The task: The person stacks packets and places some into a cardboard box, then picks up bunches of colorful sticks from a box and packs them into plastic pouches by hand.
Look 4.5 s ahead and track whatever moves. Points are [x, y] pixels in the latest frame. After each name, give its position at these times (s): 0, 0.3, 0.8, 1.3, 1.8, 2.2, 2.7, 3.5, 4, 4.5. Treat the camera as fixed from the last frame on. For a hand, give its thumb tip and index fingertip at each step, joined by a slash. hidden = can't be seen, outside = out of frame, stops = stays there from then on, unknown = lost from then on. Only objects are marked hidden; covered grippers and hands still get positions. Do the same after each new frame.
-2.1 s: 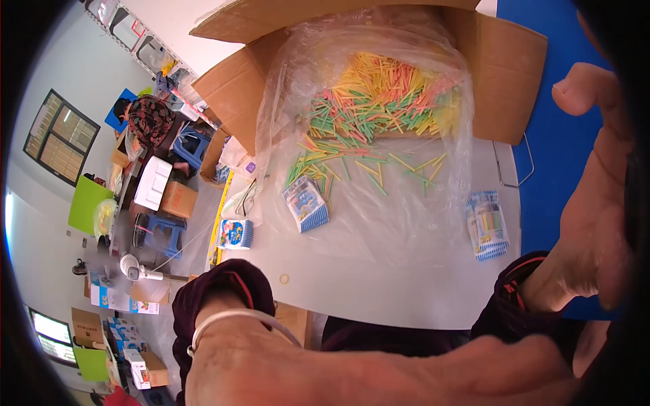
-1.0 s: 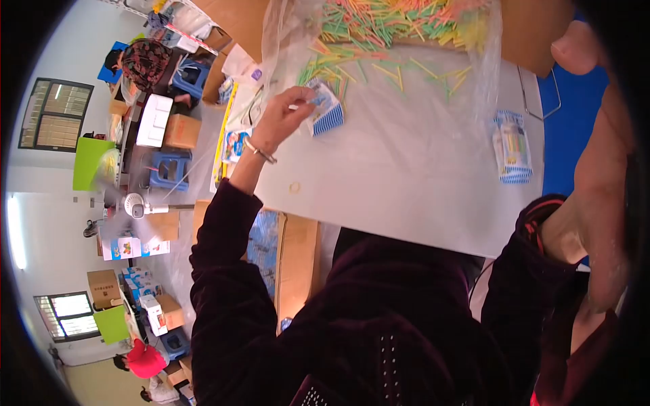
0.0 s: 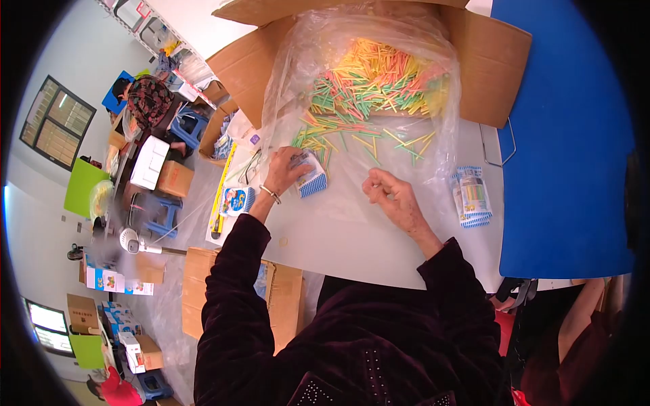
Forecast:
blue-striped plastic pouch: [308, 171] [308, 166] [367, 184] [369, 188] [367, 190] [366, 191] [364, 191] [371, 177] [401, 135] [400, 136]
bunch of yellow and orange sticks: hidden hidden hidden hidden hidden hidden [374, 60] [359, 70] [374, 148] [373, 145]
left hand: [306, 163]/[299, 157] [304, 154]/[300, 147] [356, 169]/[351, 148] [360, 175]/[359, 171] [362, 111]/[361, 103] [375, 67]/[387, 57] [380, 64]/[393, 59] [365, 69]/[365, 69] [380, 129]/[391, 129] [381, 140]/[383, 136]
right hand: [367, 191]/[367, 175] [366, 189]/[368, 177] [373, 186]/[366, 185] [375, 189]/[379, 190] [375, 190]/[385, 196] [375, 190]/[381, 195] [373, 191]/[376, 194] [378, 183]/[379, 189] [407, 138]/[403, 134] [404, 140]/[397, 137]

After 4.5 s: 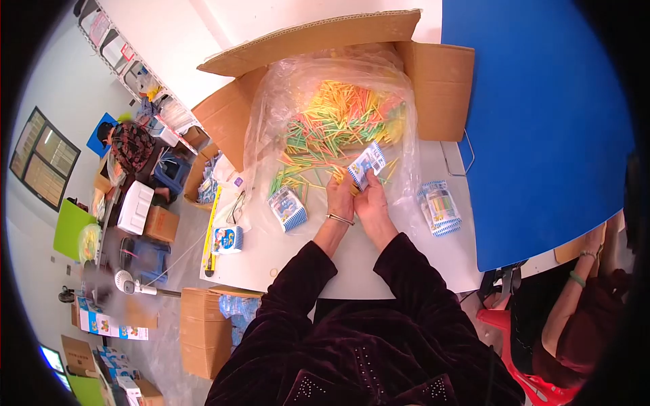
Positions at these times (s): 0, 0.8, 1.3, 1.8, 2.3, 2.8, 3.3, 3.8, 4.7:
blue-striped plastic pouch: [367, 165] [358, 179] [355, 191] [350, 201] [350, 206] [351, 208] [350, 212] [349, 215] [350, 200]
bunch of yellow and orange sticks: [343, 177] [326, 173] [316, 169] [314, 171] [319, 176] [318, 181] [323, 186] [326, 191] [340, 190]
left hand: [350, 171]/[352, 167] [331, 162]/[337, 162] [320, 159]/[330, 160] [315, 154]/[325, 158] [318, 159]/[329, 164] [315, 169]/[328, 173] [325, 171]/[337, 178] [324, 172]/[332, 176] [341, 186]/[341, 171]
right hand: [371, 168]/[365, 166] [365, 181]/[361, 178] [363, 192]/[358, 196] [357, 202]/[353, 207] [358, 209]/[352, 212] [358, 210]/[352, 214] [356, 213]/[351, 218] [355, 217]/[350, 221] [357, 203]/[348, 201]

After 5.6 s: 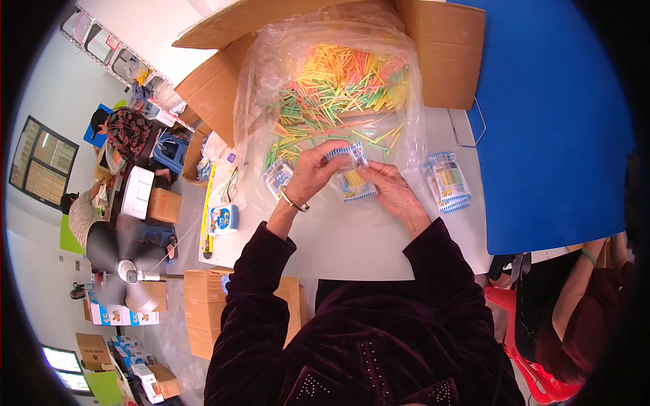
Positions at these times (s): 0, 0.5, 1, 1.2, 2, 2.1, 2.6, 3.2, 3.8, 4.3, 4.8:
blue-striped plastic pouch: [351, 173] [347, 174] [345, 178] [344, 180] [442, 186] stops
blue-striped plastic pouch: [279, 178] [279, 178] [279, 178] [279, 178] [279, 178] [280, 179] [324, 183] [337, 178] [343, 169] [345, 165] [347, 165]
bunch of yellow and orange sticks: [352, 180] [348, 182] [347, 185] [346, 187] [444, 191] stops
left hand: [344, 162]/[348, 148] [345, 167]/[345, 144] [341, 173]/[344, 145] [340, 177]/[343, 148] [279, 176]/[271, 168] [279, 176]/[271, 169] [323, 175]/[317, 163] [328, 170]/[324, 164] [316, 99]/[317, 96] [325, 74]/[328, 66] [323, 77]/[326, 71]
right hand: [362, 167]/[351, 166] [354, 181]/[347, 178] [352, 185]/[345, 181] [353, 188]/[348, 186] [446, 180]/[455, 165] [420, 179]/[429, 164] [339, 186]/[345, 185] [345, 181]/[355, 185] [348, 179]/[357, 185] stops

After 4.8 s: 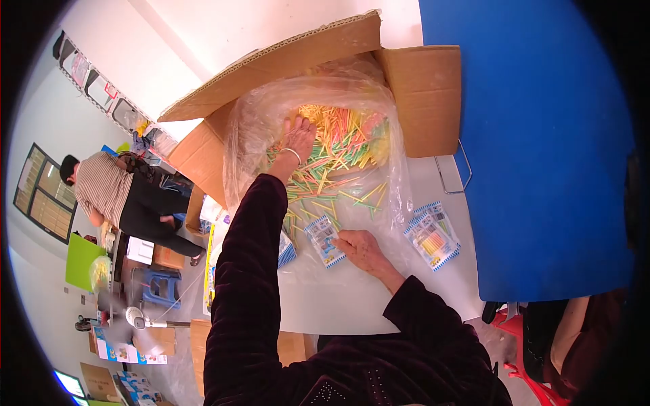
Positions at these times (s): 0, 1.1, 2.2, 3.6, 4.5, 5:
blue-striped plastic pouch: [325, 241] [345, 216] [319, 256] [315, 267] [305, 261] [336, 235]
bunch of yellow sticks: [304, 118] [323, 210] [276, 209] [312, 227] [333, 249] [353, 226]
left hand: [307, 137]/[310, 130] [336, 210]/[343, 201] [278, 199]/[296, 201] [314, 235]/[320, 214] [331, 237]/[326, 220] [327, 209]/[331, 198]
right hand: [334, 242]/[348, 246] [356, 207]/[353, 200] [341, 239]/[336, 237] [338, 248]/[331, 246] [338, 248]/[332, 241] [350, 232]/[347, 232]

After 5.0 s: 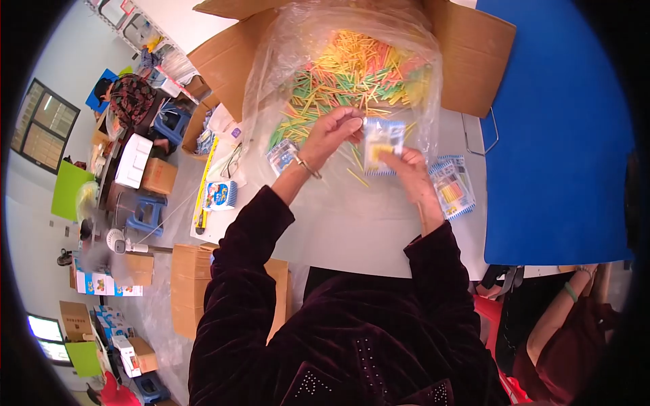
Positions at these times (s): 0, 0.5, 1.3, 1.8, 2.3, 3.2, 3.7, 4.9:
blue-striped plastic pouch: [383, 146] [414, 131] [396, 141] [383, 148] [379, 153] [370, 162] [368, 164] [368, 155]
bunch of yellow sticks: [382, 153] [413, 136] [397, 148] [382, 155] [379, 161] [372, 170] [369, 172] [369, 163]
a few pale yellow sticks: hidden hidden hidden hidden hidden [342, 98] [361, 111] [359, 121]
left hand: [360, 129]/[366, 120] [365, 127]/[372, 122] [342, 172]/[362, 158] [319, 113]/[319, 99] unknown
right hand: [378, 159]/[374, 159] [409, 137]/[405, 131] [391, 150]/[388, 138] [379, 155]/[377, 148] unknown

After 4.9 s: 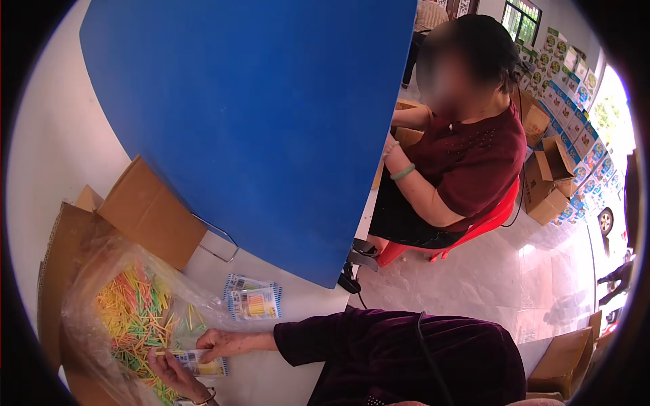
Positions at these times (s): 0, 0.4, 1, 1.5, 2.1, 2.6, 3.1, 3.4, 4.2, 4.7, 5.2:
blue-striped plastic pouch: [200, 362] [199, 365] [195, 362] [193, 366] [195, 371] [194, 367] [212, 344] [245, 310] stops
blue-striped plastic pouch: outside outside outside outside outside outside outside outside [186, 402] [205, 372] [216, 377]
bunch of yellow sticks: [207, 364] [206, 367] [202, 363] [201, 368] [201, 377] [202, 370] [222, 347] [253, 314] stops
a few pale yellow sticks: [170, 353] [164, 356] [149, 368] [147, 372] [179, 369] hidden hidden hidden hidden hidden hidden
left hand: [165, 354]/[153, 346] [162, 357]/[152, 351] [152, 371]/[142, 362] [149, 375]/[133, 369] [178, 366]/[171, 357] [190, 363]/[167, 353] [203, 363]/[179, 353] [200, 387]/[183, 378] [177, 397]/[169, 395] [197, 379]/[189, 372] [203, 380]/[198, 378]
right hand: [202, 361]/[206, 361] [204, 364]/[205, 365] [204, 360]/[207, 360] [202, 358]/[200, 360] [201, 362]/[200, 364] [204, 364]/[203, 365] [221, 344]/[217, 339] [251, 307]/[235, 289] [213, 380]/[203, 368] [214, 374]/[210, 374] [215, 375]/[223, 368]

